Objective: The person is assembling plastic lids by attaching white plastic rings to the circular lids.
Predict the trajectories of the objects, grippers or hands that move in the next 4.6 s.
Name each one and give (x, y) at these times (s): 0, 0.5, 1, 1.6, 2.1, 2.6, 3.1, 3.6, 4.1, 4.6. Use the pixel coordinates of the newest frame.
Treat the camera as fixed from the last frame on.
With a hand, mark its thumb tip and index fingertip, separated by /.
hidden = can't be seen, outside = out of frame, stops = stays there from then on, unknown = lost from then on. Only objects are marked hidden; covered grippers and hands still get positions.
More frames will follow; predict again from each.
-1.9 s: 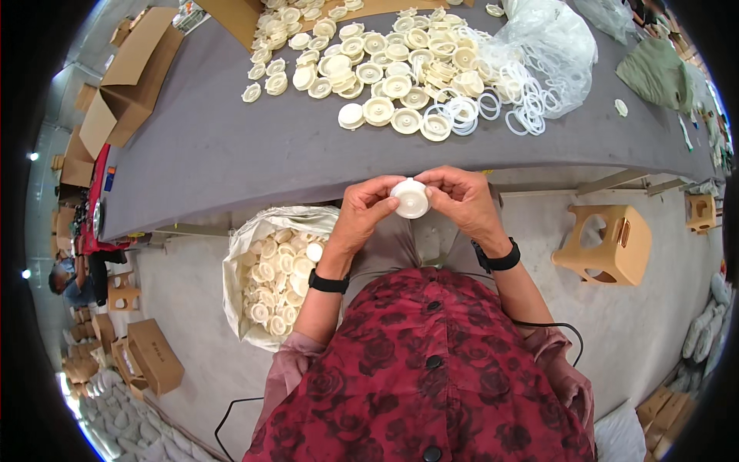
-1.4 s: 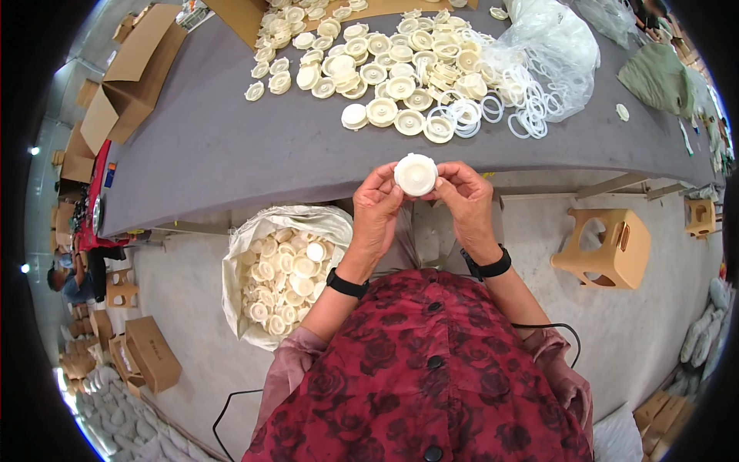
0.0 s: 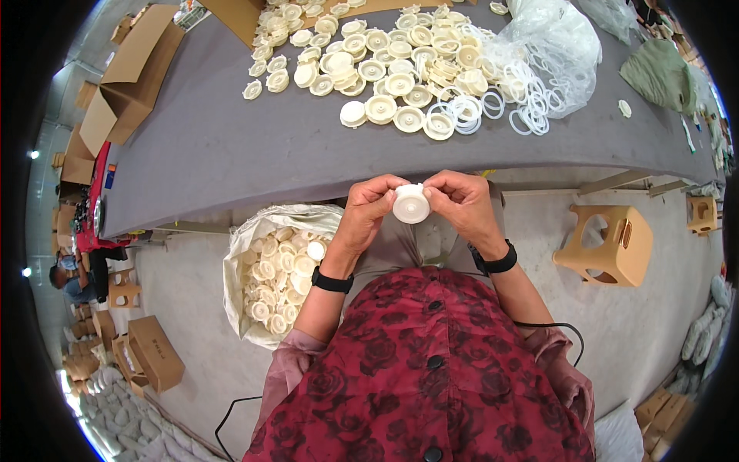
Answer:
cream plastic lid with white ring: (411, 204) (419, 184) (413, 180) (416, 188) (398, 225) hidden hidden hidden hidden hidden
cream plastic lid: (439, 125) (439, 125) (439, 125) (439, 125) (439, 125) (439, 125) (439, 125) (447, 132) (445, 145) (437, 151)
white plastic ring: (441, 117) (441, 117) (441, 117) (441, 117) (441, 117) (441, 117) (443, 115) (451, 124) (445, 136) (438, 151)
left hand: (394, 191)/(407, 185) (405, 193)/(412, 171) (413, 196)/(405, 161) (407, 202)/(402, 171) (405, 208)/(402, 197) (299, 237)/(292, 230) (414, 167)/(415, 150) (438, 153)/(436, 149) (440, 154)/(436, 153) (425, 160)/(431, 151)
right hand: (428, 192)/(421, 187) (440, 173)/(430, 170) (426, 182)/(421, 175) (436, 184)/(427, 177) (409, 228)/(401, 217) (450, 152)/(449, 143) (447, 135)/(448, 131) (456, 133)/(460, 132) (481, 122)/(483, 125) (448, 167)/(451, 163)

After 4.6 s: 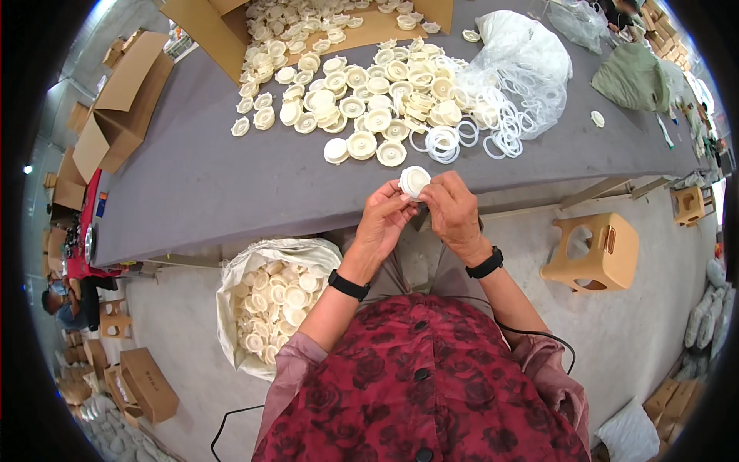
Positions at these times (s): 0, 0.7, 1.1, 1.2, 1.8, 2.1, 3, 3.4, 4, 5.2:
cream plastic lid: (415, 182) (410, 194) (414, 210) (413, 213) (407, 225) (404, 217) (405, 205) (406, 231) (359, 265) hidden
white plastic ring: (416, 182) (410, 195) (413, 211) (413, 213) (407, 223) (404, 217) (405, 205) (406, 231) (359, 265) hidden
white plastic ring: (423, 137) (423, 137) (423, 137) (423, 137) (423, 137) (423, 137) (423, 137) (423, 137) (423, 137) (430, 162)
left hand: (405, 192)/(410, 183) (397, 200)/(405, 188) (402, 211)/(403, 188) (403, 215)/(407, 192) (393, 210)/(403, 206) (387, 209)/(393, 192) (400, 219)/(390, 184) (389, 234)/(397, 207) (356, 255)/(351, 254) (402, 170)/(398, 166)
right hand: (427, 196)/(429, 193) (429, 196)/(429, 186) (429, 204)/(423, 193) (430, 206)/(423, 195) (424, 221)/(420, 207) (423, 214)/(415, 200) (421, 211)/(418, 188) (424, 220)/(418, 213) (401, 230)/(401, 223) (444, 155)/(442, 157)

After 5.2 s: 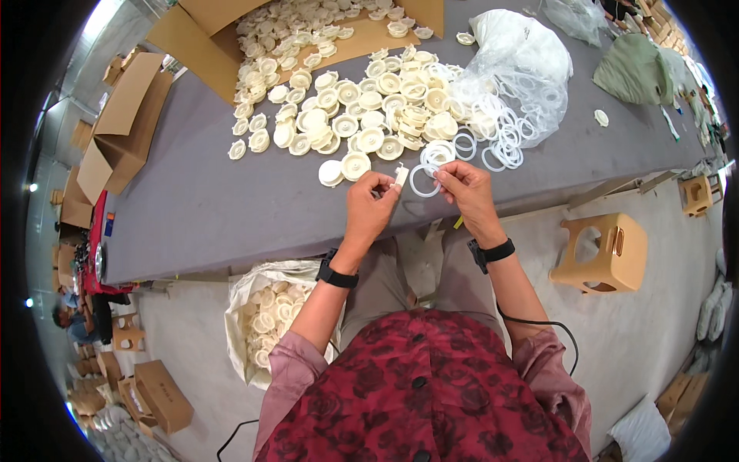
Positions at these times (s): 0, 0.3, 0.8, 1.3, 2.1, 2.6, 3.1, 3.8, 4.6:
cream plastic lid: (400, 177) (409, 208) (402, 230) (401, 233) (397, 226) (397, 223) (396, 224) (393, 245) (402, 294)
white plastic ring: (425, 180) (411, 209) (405, 227) (402, 230) (398, 224) (398, 221) (396, 221) (393, 241) (402, 282)
left hand: (397, 190)/(393, 185) (397, 207)/(403, 199) (401, 228)/(405, 216) (391, 228)/(398, 221) (384, 224)/(392, 216) (383, 226)/(390, 212) (384, 229)/(389, 212) (370, 237)/(380, 228) (392, 270)/(394, 269)
right hand: (439, 173)/(437, 175) (427, 196)/(424, 199) (421, 214)/(423, 211) (417, 219)/(417, 215) (416, 228)/(408, 216) (408, 237)/(406, 219) (408, 234)/(406, 218) (413, 244)/(408, 226) (417, 273)/(414, 266)

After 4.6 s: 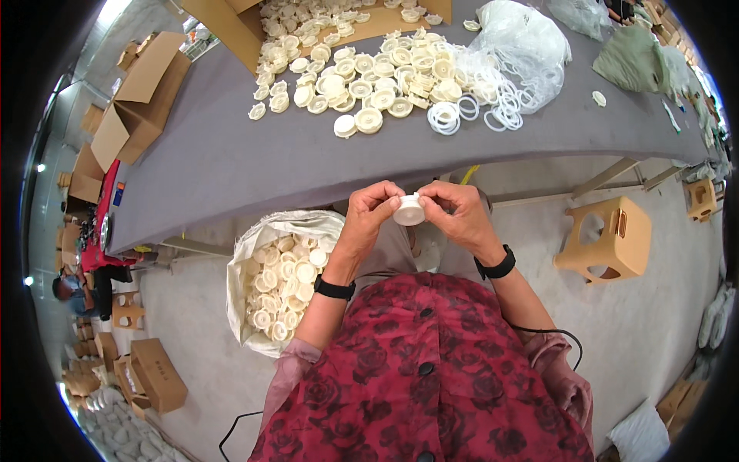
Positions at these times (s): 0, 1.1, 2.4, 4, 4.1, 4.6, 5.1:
cream plastic lid: (409, 210) (418, 9) outside hidden hidden hidden hidden
white plastic ring: (409, 208) (418, 9) outside hidden hidden hidden hidden
heap of cream plastic lids: hidden (321, 12) (321, 12) (321, 12) (321, 12) (321, 12) (329, 37)
left hand: (399, 201)/(401, 201) (398, 3)/(406, 8) outside (275, 169)/(258, 169) (275, 155)/(259, 155) (269, 31)/(260, 42) (284, 34)/(279, 36)
right hand: (423, 204)/(420, 199) (439, 11)/(426, 6) outside (408, 67)/(405, 66) (407, 59)/(406, 57) outside outside

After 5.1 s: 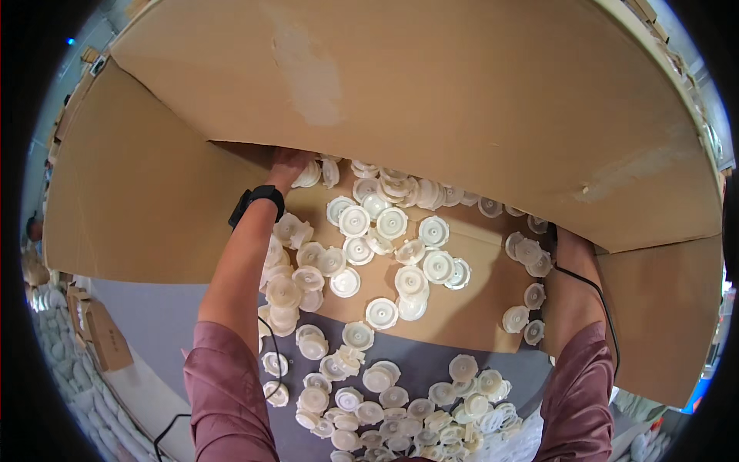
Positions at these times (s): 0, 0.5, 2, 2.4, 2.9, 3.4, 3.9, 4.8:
heap of cream plastic lids: (393, 194) (405, 235) (349, 410) (343, 402) (350, 398) (358, 390) stops
left hand: (322, 147)/(314, 135) (378, 166)/(381, 164) (329, 455)/(350, 446) (305, 452)/(276, 437) (324, 448)/(294, 434) (345, 456)/(315, 437) (339, 457)/(317, 436) (332, 454)/(316, 433)
right hand: (536, 174)/(548, 164) (454, 181)/(464, 156) (384, 461)/(359, 454) (377, 461)/(357, 458) outside outside (477, 436)/(507, 419) (505, 438)/(503, 437)

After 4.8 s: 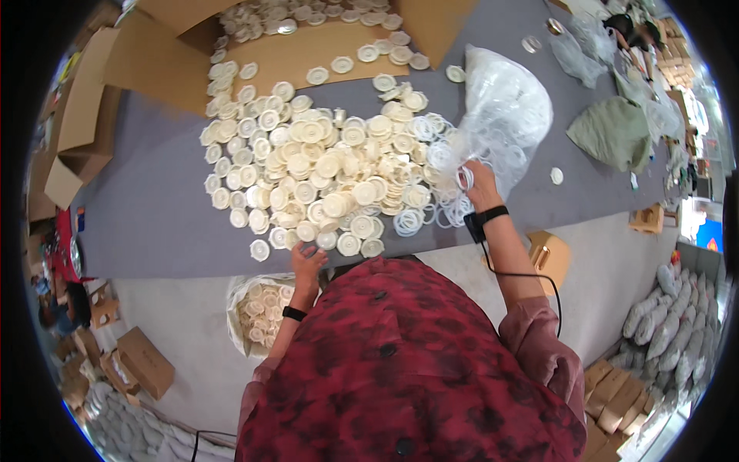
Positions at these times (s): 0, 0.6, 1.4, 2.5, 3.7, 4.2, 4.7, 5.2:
handful of white plastic rings: (464, 177) (357, 173) (364, 194) (364, 194) hidden hidden hidden hidden
cream plastic lid: hidden hidden hidden (331, 195) (360, 202) (371, 203) (381, 220) (380, 226)
white plastic ring: hidden hidden (423, 127) (411, 167) (364, 201) (372, 203) (382, 221) (380, 226)
left hand: (321, 250)/(303, 241) (318, 252)/(304, 242) (326, 250)/(322, 240) (342, 215)/(340, 199) (357, 204)/(357, 200) (362, 210)/(363, 200) (365, 222)/(369, 209) (361, 220)/(369, 219)
right hand: (463, 161)/(461, 161) (345, 195)/(349, 182) (419, 131)/(419, 118) (411, 166)/(410, 159) (382, 209)/(374, 201) (393, 211)/(390, 200) (397, 207)/(389, 200) (391, 212)/(385, 208)

